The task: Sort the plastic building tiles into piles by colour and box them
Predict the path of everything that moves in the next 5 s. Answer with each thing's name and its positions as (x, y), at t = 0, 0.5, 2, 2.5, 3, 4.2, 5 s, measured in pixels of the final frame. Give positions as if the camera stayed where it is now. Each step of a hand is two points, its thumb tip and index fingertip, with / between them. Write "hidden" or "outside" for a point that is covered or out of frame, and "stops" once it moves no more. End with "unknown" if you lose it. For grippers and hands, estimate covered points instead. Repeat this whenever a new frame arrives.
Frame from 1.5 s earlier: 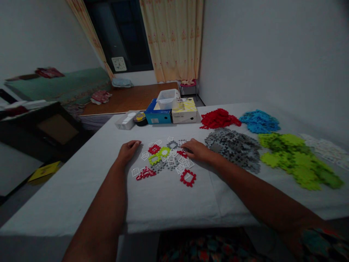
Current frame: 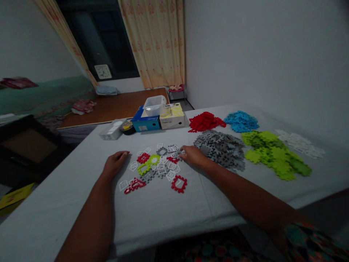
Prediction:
white window insert: (183, 153) (185, 154) (202, 152) (303, 139) hidden hidden hidden
solid grey tile: (177, 155) (175, 160) (166, 163) (166, 163) (166, 163) (166, 163) (172, 164)
right hand: (180, 156)/(181, 151) (180, 159)/(182, 155) (203, 152)/(202, 153) (305, 139)/(307, 140) (312, 135)/(308, 135) (179, 163)/(174, 155) (172, 172)/(166, 160)

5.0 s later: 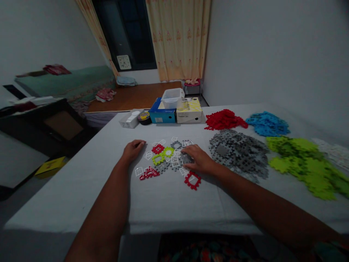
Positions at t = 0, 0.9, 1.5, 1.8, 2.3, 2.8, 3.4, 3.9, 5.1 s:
solid grey tile: (186, 159) (213, 146) hidden hidden hidden hidden hidden hidden hidden
red tile: (192, 152) (192, 152) (192, 152) (190, 149) (193, 148) (195, 149) (228, 111) hidden hidden
red open-frame tile: (193, 180) (193, 180) (193, 180) (193, 180) (193, 180) (193, 180) (193, 180) (193, 180) (213, 117)
right hand: (185, 166)/(180, 153) (216, 151)/(211, 149) (178, 167)/(173, 160) (190, 153)/(188, 147) (192, 153)/(189, 149) (196, 150)/(194, 146) (229, 111)/(228, 111) (195, 146)/(192, 146) (215, 116)/(219, 115)

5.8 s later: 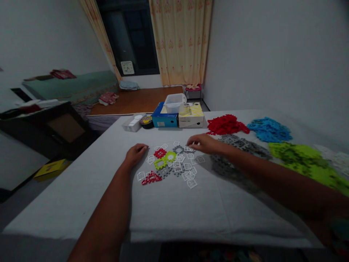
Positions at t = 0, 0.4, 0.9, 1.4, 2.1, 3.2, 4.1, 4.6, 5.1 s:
lime tile with round hole: (171, 156) (171, 156) (172, 155) (184, 160) (190, 171) (192, 154) (317, 171) hidden hidden
right hand: (190, 146)/(187, 147) (170, 163)/(167, 153) (172, 154)/(171, 154) (184, 155)/(182, 155) (188, 158)/(186, 157) (194, 150)/(194, 151) (321, 173)/(316, 171) outside/(343, 164) (190, 172)/(184, 168)

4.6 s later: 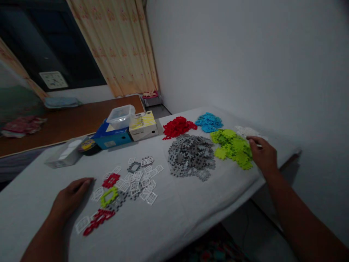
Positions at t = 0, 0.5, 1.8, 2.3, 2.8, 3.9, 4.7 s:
lime open-frame tile: (109, 196) (109, 196) (178, 151) (250, 141) hidden hidden hidden
grey open-frame tile: (134, 167) (134, 167) (134, 167) (134, 167) (134, 167) (133, 170) (173, 149)
right hand: (250, 141)/(246, 138) (147, 191)/(141, 190) (185, 148)/(184, 146) (254, 138)/(254, 139) (252, 138)/(250, 139) (138, 172)/(129, 171) (169, 148)/(170, 145)

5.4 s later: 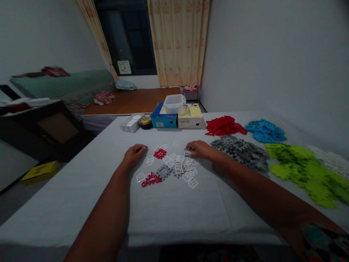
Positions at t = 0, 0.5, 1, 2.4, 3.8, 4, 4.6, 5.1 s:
white window insert: hidden hidden (199, 154) outside hidden hidden hidden hidden
bunch of white inserts: hidden hidden hidden hidden (189, 154) (193, 154) (341, 149) (340, 159)
right hand: (192, 156)/(187, 150) (194, 156)/(190, 155) (199, 153)/(198, 152) (347, 152)/(343, 153) (188, 158)/(186, 156) (190, 156)/(189, 156) (330, 150)/(331, 149) (348, 153)/(347, 160)

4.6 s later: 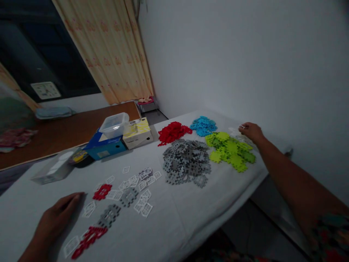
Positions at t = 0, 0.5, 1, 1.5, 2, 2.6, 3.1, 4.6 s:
white lattice insert: (146, 173) (146, 173) (146, 173) (145, 177) (150, 170) (152, 170) hidden hidden
right hand: (238, 130)/(239, 129) (246, 128)/(248, 132) (158, 179)/(154, 178) (146, 181)/(143, 179) (149, 173)/(145, 170) (151, 175)/(151, 173) unknown

